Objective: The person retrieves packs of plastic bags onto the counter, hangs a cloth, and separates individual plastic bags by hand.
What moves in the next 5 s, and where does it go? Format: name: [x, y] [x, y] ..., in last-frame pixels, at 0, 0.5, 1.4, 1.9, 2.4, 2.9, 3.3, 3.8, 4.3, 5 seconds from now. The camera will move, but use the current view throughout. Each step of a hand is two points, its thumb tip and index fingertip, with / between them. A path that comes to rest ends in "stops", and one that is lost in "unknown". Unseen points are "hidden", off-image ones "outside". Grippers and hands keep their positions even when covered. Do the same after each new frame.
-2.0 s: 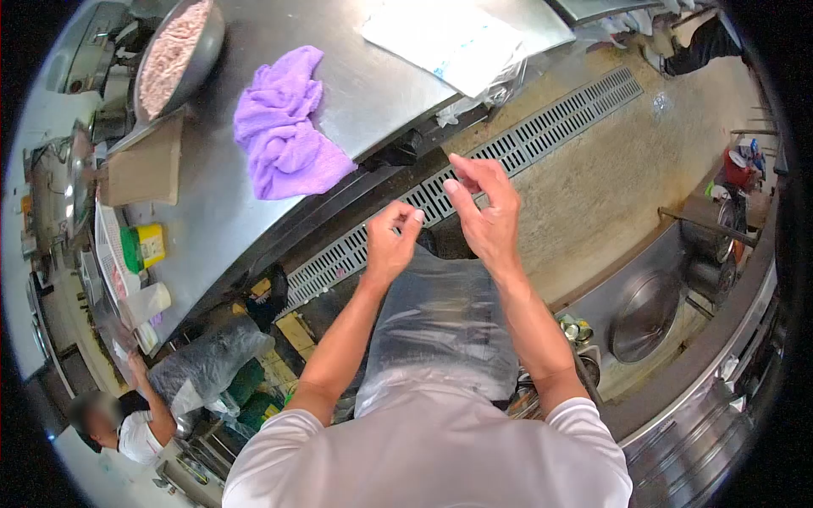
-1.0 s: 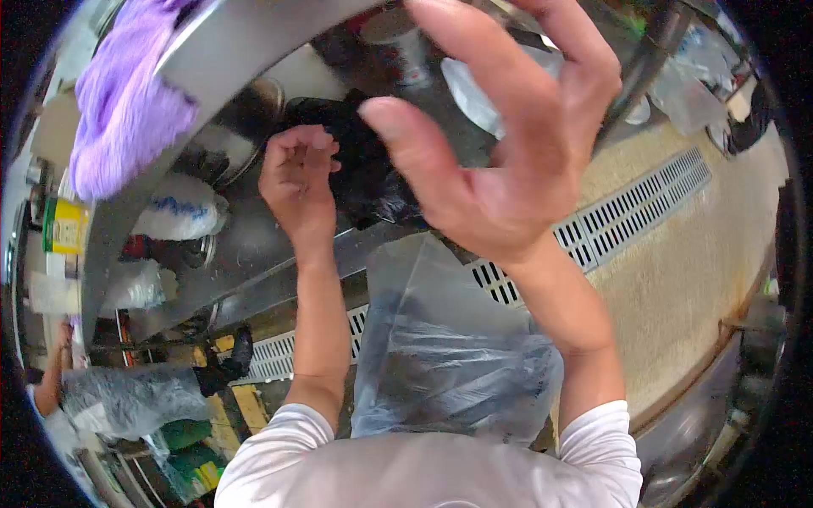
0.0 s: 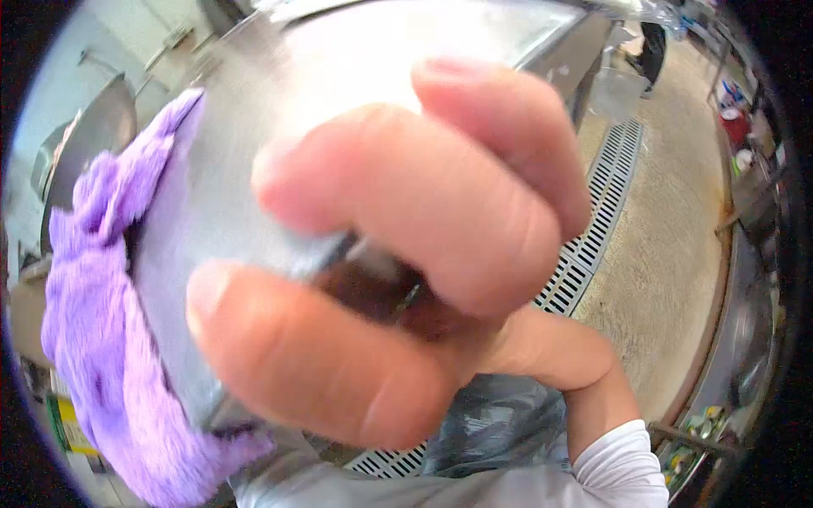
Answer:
clear bottle with green cap: hidden hidden [342, 443] hidden hidden outside stops
left hand: [231, 180]/[214, 175] [228, 184]/[205, 175] [418, 472]/[328, 452] unknown
right hand: [268, 294]/[272, 304] [280, 317]/[297, 325] unknown

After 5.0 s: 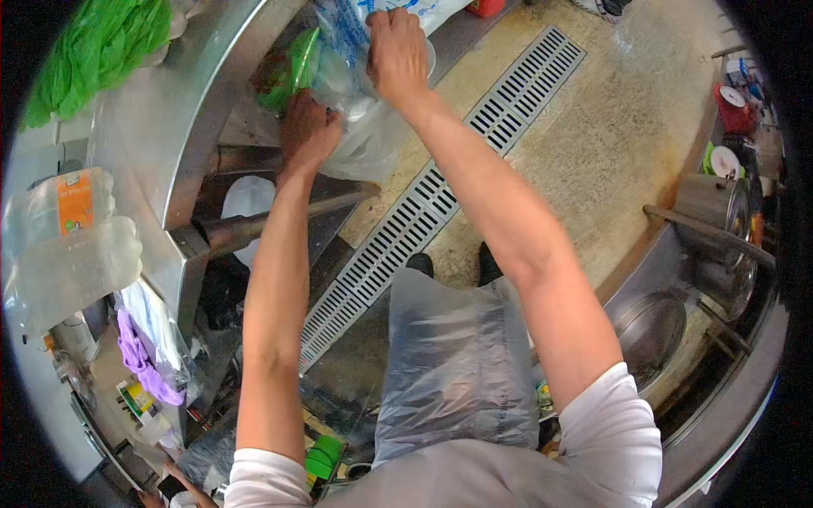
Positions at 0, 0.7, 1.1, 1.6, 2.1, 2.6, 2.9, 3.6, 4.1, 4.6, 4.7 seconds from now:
clear bottle with green cap: [71, 274] [71, 274] [71, 274] [71, 274] [71, 274] [61, 277] [55, 280] [33, 303] [72, 304] stops
blue-printed pack of plastic bags: [349, 38] [325, 26] [349, 19] outside [378, 136] outside [119, 450] [115, 390] [133, 384] [102, 413] [103, 410]
left hand: [329, 114]/[322, 107] [334, 88]/[314, 73] [354, 93]/[343, 81] [366, 94]/[381, 98] [374, 139]/[371, 115] [204, 439]/[205, 400] [143, 445]/[138, 423] [135, 384]/[137, 368] [158, 406]/[169, 402] [133, 373]/[120, 366] [134, 373]/[120, 364]
right hand: [377, 37]/[375, 22] [386, 2]/[382, 3] [403, 34]/[413, 35] [525, 80]/[509, 80] [568, 118]/[543, 101] [307, 405]/[315, 375] [92, 394]/[49, 312] [52, 349]/[30, 311] [122, 334]/[115, 319] [139, 370]/[135, 369] [143, 365]/[139, 362]

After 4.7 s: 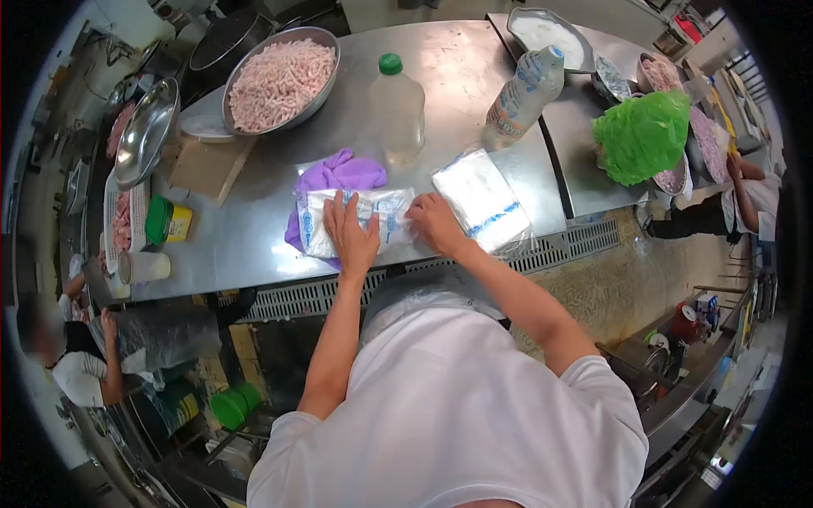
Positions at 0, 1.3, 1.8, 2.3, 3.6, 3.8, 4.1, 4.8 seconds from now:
blue-printed pack of plastic bags: [357, 221] [374, 229] [374, 229] [374, 229] [468, 251] [512, 281] [527, 320] [518, 206]
thin translucent plastic bag: hidden [445, 185] [383, 181] [399, 161] [480, 272] [510, 298] hidden hidden
left hand: [374, 218]/[355, 196] [410, 159]/[399, 146] [378, 129]/[381, 139] [391, 126]/[391, 122] [485, 270]/[487, 266] [527, 300]/[523, 299] [528, 340]/[528, 329] [556, 227]/[562, 216]
right hand: [414, 224]/[410, 219] [491, 141]/[475, 148] [430, 169]/[424, 145] [407, 184]/[401, 169] [466, 269]/[450, 265] [499, 297]/[484, 296] [502, 327]/[496, 325] [583, 315]/[582, 304]

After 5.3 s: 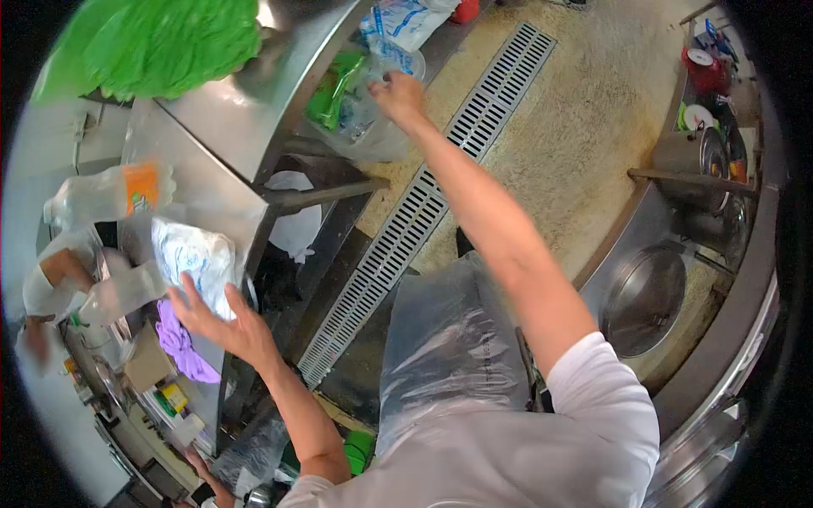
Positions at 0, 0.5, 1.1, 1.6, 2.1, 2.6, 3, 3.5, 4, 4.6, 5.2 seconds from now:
white bag pack with blue stripe: [391, 61] [394, 65] [407, 143] [232, 358] [182, 340] [176, 342] [181, 338] [166, 345] [154, 346] [165, 341] hidden
left hand: [220, 291]/[183, 279] [392, 153]/[395, 150] [414, 152]/[413, 139] [215, 387]/[225, 361] [179, 365]/[183, 355] [144, 322]/[148, 319] [182, 338]/[187, 338] [172, 346]/[176, 345] [155, 355]/[146, 351] [97, 378]/[100, 377] [97, 376]/[104, 376]
right hand: [375, 82]/[384, 81] [439, 73]/[427, 72] [473, 200]/[447, 196] [307, 368]/[311, 343] [172, 350]/[170, 325] [189, 327]/[194, 325] [195, 340]/[196, 338] [169, 349]/[169, 347] [150, 336]/[157, 328] [157, 333]/[154, 324] [112, 341]/[123, 337]

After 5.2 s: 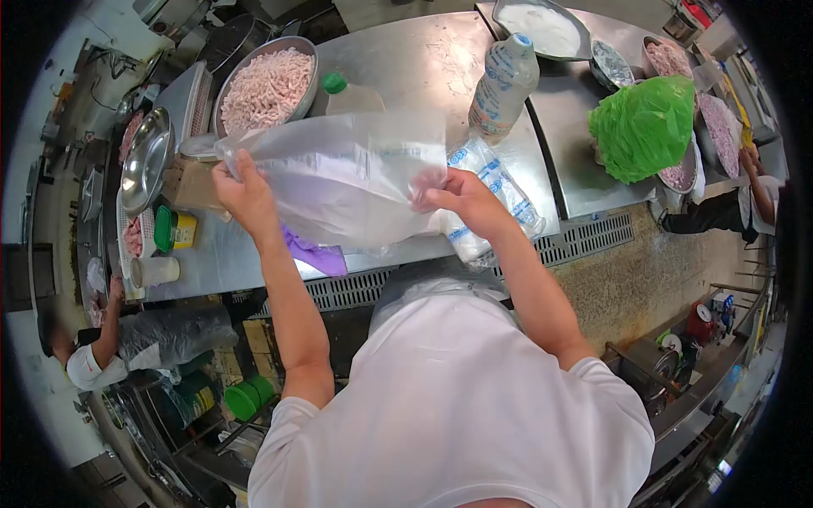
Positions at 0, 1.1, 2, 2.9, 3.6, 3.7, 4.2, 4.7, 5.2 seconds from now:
thin translucent plastic bag: [338, 175] [311, 103] [350, 96] stops
thin translucent plastic bag: hidden hidden hidden [352, 193] [396, 193] [393, 193] [389, 208] [388, 207] [383, 196]
left hand: [242, 148]/[241, 158] [330, 126]/[326, 115] [381, 204]/[383, 194] [291, 173]/[312, 159] [371, 192]/[367, 201] [377, 190]/[372, 199] [369, 195]/[368, 205] [379, 220]/[383, 223] [372, 192]/[375, 197]
right hand: [431, 183]/[418, 185] [405, 134]/[403, 125] [417, 209]/[421, 195] [397, 178]/[394, 188] [431, 168]/[450, 145] [403, 211]/[411, 189] [398, 225]/[405, 222] [387, 237]/[402, 240] [381, 226]/[396, 223]

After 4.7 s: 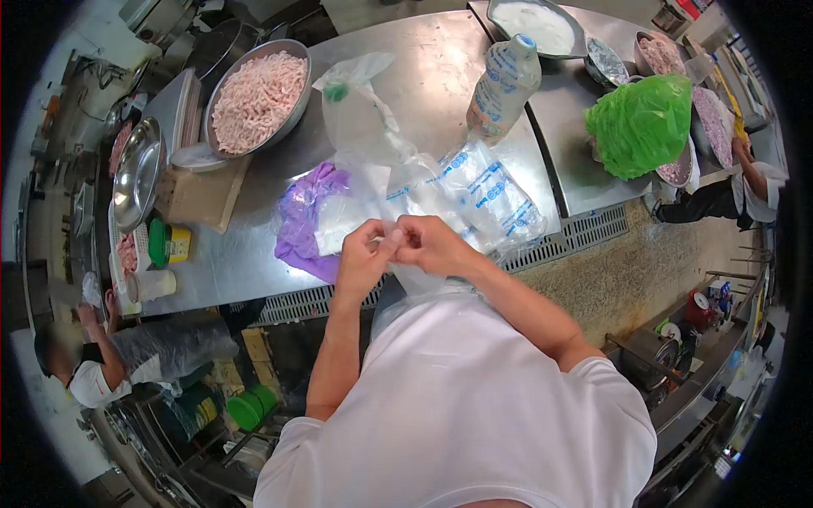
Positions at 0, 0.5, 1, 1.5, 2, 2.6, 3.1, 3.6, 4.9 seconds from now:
clear bottle with green cap: [361, 130] [361, 130] [361, 130] [361, 130] [383, 107] stops
bottle with orange label: [504, 89] [504, 89] [504, 89] [504, 89] [504, 89] [531, 83] [591, 88] stops
thin translucent plastic bag: [400, 218] [397, 207] [416, 120] [355, 123] [375, 98] stops
thin translucent plastic bag: hidden hidden hidden hidden hidden hidden hidden [376, 192] [350, 225]
left hand: [384, 228]/[388, 231] [378, 201]/[381, 206] [297, 147]/[301, 160] [347, 164]/[347, 159] [399, 150]/[364, 119] [392, 191]/[382, 179] [402, 206]/[399, 206] [319, 180]/[327, 174] [279, 191]/[285, 189]
right hand: [394, 245]/[408, 248] [389, 235]/[404, 231] [534, 87]/[528, 83] [413, 163]/[406, 161] [458, 141]/[464, 115] [505, 109]/[541, 92] [563, 107]/[596, 102] [399, 184]/[398, 155] [398, 234]/[403, 236]

